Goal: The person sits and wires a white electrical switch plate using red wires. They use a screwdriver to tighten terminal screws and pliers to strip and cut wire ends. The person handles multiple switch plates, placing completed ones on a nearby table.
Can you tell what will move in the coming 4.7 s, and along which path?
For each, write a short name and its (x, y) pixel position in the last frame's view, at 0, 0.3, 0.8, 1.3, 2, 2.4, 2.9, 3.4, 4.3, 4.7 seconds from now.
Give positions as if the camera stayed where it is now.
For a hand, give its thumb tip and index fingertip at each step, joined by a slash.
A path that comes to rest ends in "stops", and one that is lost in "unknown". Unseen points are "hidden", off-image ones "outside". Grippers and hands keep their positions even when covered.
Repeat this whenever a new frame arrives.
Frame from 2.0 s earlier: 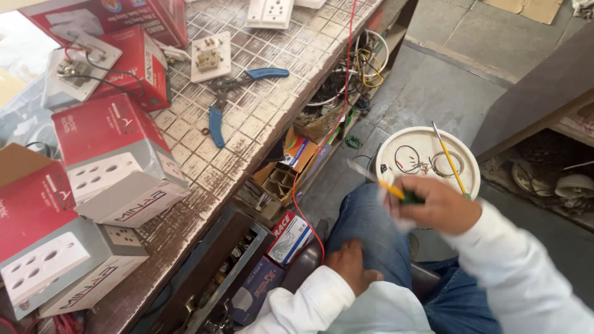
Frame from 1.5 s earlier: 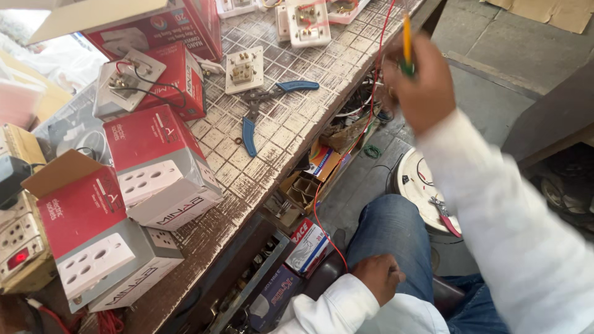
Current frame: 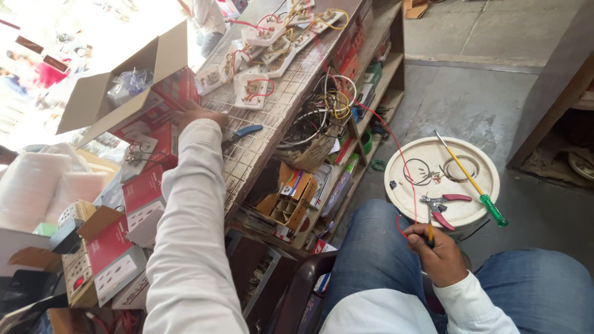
white switch plate: hidden (279, 127) (367, 276) (370, 264) stops
short yellow screwdriver with green handle: (431, 230) (443, 230) (415, 247) (408, 243) (413, 202) (420, 182) stops
red-handled wire stripper pliers: (440, 205) (440, 205) (440, 205) (440, 205) (440, 205) (442, 216) (439, 224) (409, 230) (426, 201) (445, 186)
long red wire: (399, 148) (366, 177) (402, 189) (416, 184) (352, 158) (340, 158) (342, 156) (343, 163) (341, 161) (356, 155)
left hand: (222, 121)/(180, 97) (286, 132)/(260, 111) (376, 291)/(350, 255) (371, 288)/(359, 247) (361, 202)/(366, 197) (371, 207)/(377, 205) (373, 206)/(376, 207) (381, 213)/(385, 213) (381, 212)/(370, 219) (389, 225)/(391, 214)
right hand: (411, 237)/(406, 234) (421, 234)/(415, 230) (406, 257)/(403, 254) (401, 261)/(399, 261) (415, 212)/(419, 201) (435, 236)/(433, 196) (415, 229)/(422, 199) (398, 240)/(395, 210) (415, 215)/(429, 196) (395, 223)/(380, 218)

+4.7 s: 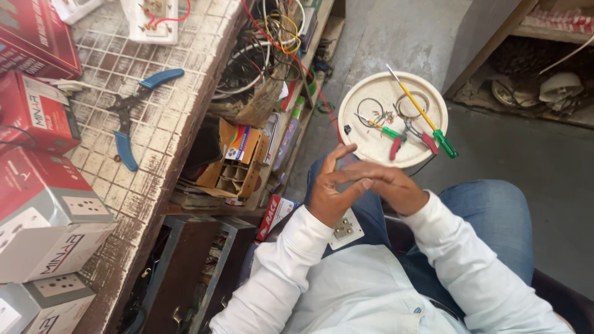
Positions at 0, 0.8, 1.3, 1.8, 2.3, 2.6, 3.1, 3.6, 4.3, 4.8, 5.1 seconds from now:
white switch plate: (344, 229) (348, 220) (343, 222) (348, 225) (345, 228) (344, 229) (345, 228) (343, 225) (347, 225) (347, 225) (348, 218)
long red wire: (325, 102) (408, 140) (383, 158) (389, 151) (386, 146) (378, 150) (386, 149) (378, 149) (370, 148) (344, 143) (344, 139)
left hand: (367, 187)/(370, 173) (344, 227)/(345, 222) (339, 214)/(342, 201) (343, 213)/(339, 211) (340, 206)/(339, 203) (341, 219)/(343, 212) (345, 210)/(338, 208) (347, 220)/(338, 218) (347, 218)/(340, 211) (347, 216)/(343, 207) (348, 214)/(345, 204)
right hand: (371, 181)/(353, 175) (360, 226)/(363, 220) (361, 218)/(362, 214) (360, 218)/(362, 212) (360, 221)/(362, 215) (359, 221)/(361, 215) (357, 218)/(361, 213) (359, 221)/(361, 219) (403, 142)/(404, 140) (395, 135)/(396, 129) (387, 122)/(395, 116)

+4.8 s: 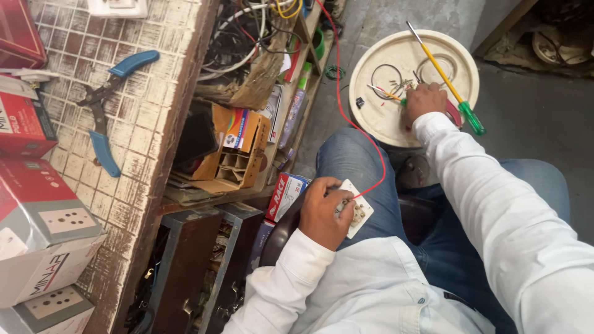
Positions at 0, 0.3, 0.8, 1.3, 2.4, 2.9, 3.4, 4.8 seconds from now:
white switch plate: (352, 209) (354, 201) (357, 199) (355, 196) (355, 201) (354, 203) (353, 204) (360, 218)
short yellow screwdriver with green handle: (394, 96) (402, 90) (396, 216) (378, 227) (350, 239) (343, 235) (365, 218) (384, 129)
red-handled wire stripper pliers: (451, 111) (451, 111) (451, 111) (451, 111) (451, 111) (451, 111) (451, 111) (408, 156)
long red wire: (349, 121) (350, 117) (357, 118) (342, 120) (338, 122) (337, 122) (337, 120) (309, 108)
left hand: (351, 204)/(347, 194) (353, 201)/(350, 190) (352, 198)/(349, 189) (350, 197)/(348, 189) (348, 197)/(347, 172) (345, 196)/(346, 165) (341, 197)/(332, 161) (348, 196)/(354, 196)
right hand: (407, 103)/(409, 95) (400, 89)/(409, 82) (431, 216)/(429, 200) (421, 214)/(416, 206) (399, 215)/(393, 204) (396, 211)/(388, 194) (384, 184)/(401, 192) (412, 135)/(407, 137)

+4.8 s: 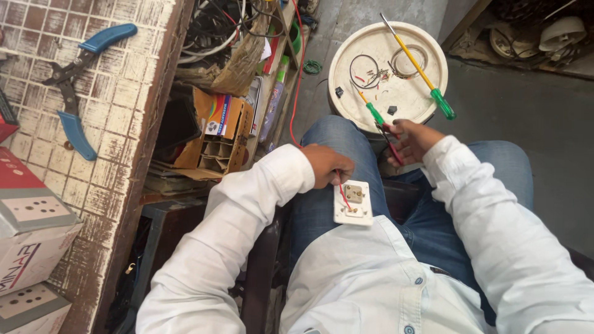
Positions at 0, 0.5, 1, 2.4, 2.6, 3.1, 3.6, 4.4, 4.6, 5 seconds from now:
white switch plate: (353, 202) (353, 202) (353, 202) (353, 202) (353, 202) (353, 202) (351, 210) (348, 205) (348, 205) (340, 197)
red-handled wire stripper pliers: (392, 145) (375, 174) (372, 203) (367, 188) (370, 185) (381, 149) (379, 214) (373, 207) (374, 206) (368, 211)
long red wire: (297, 96) (298, 102) (297, 96) (269, 92) (260, 99) (305, 65) (267, 108) (279, 103) (278, 107) (273, 111)
left hand: (337, 183)/(342, 182) (325, 185)/(336, 185) (335, 184)/(340, 181) (345, 182)/(347, 172) (352, 185)/(344, 170) (345, 171)/(323, 175) (355, 216)/(341, 206) (347, 206)/(336, 201) (351, 207)/(340, 193) (339, 202)/(336, 185)
right hand: (395, 124)/(389, 127) (387, 196)/(366, 168) (390, 219)/(363, 193) (372, 203)/(367, 167) (376, 197)/(371, 168) (378, 176)/(380, 140) (393, 235)/(374, 197) (375, 231)/(367, 195) (374, 229)/(366, 187) (372, 231)/(361, 191)

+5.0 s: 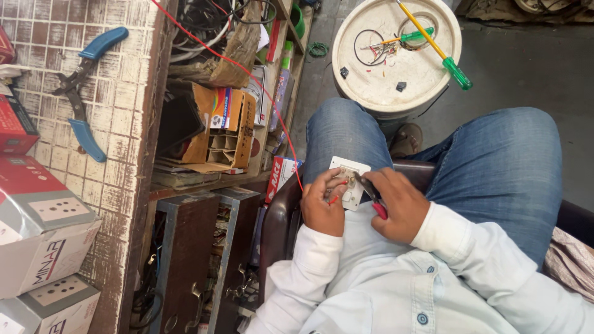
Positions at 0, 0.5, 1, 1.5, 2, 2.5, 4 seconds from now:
red-handled wire stripper pliers: (371, 194) (367, 189) (368, 188) (381, 91) (392, 93) stops
long red wire: (271, 100) (267, 99) (268, 99) (261, 87) (325, 48) (527, 26) (386, 109)
left hand: (344, 187)/(339, 170) (346, 184)/(335, 167) (344, 183)/(338, 170) (341, 186)/(327, 164) (368, 167)/(371, 165) (400, 183)/(397, 170) (335, 171)/(341, 166)
right hand: (379, 215)/(365, 175) (381, 205)/(362, 173) (379, 205)/(368, 179) (376, 108)/(384, 79) (385, 169)/(364, 145) (395, 191)/(425, 185) (360, 178)/(360, 174)

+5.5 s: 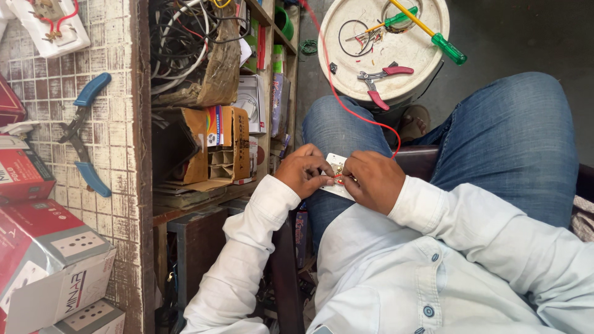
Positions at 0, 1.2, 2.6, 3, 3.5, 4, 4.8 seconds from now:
white switch plate: (340, 177) (337, 166) (313, 155) (314, 154) (315, 155) (325, 165) (331, 176)
short yellow screwdriver with green handle: (383, 25) (383, 25) (334, 167) (327, 169) (334, 170) (400, 56) (382, 46)
long red wire: (358, 115) (318, 81) (290, 80) (289, 79) (291, 80) (272, 105) (255, 128)
left hand: (333, 184)/(332, 173) (334, 176)/(327, 159) (310, 161)/(309, 151) (311, 160)/(310, 152) (309, 160)/(310, 152) (330, 191)/(312, 179) (305, 153)/(309, 145)
right hand: (346, 181)/(350, 177) (397, 54)/(397, 32) (373, 172)/(351, 167) (372, 182)/(343, 172) (347, 177)/(359, 168) (406, 60)/(413, 54) (361, 110)/(359, 63)

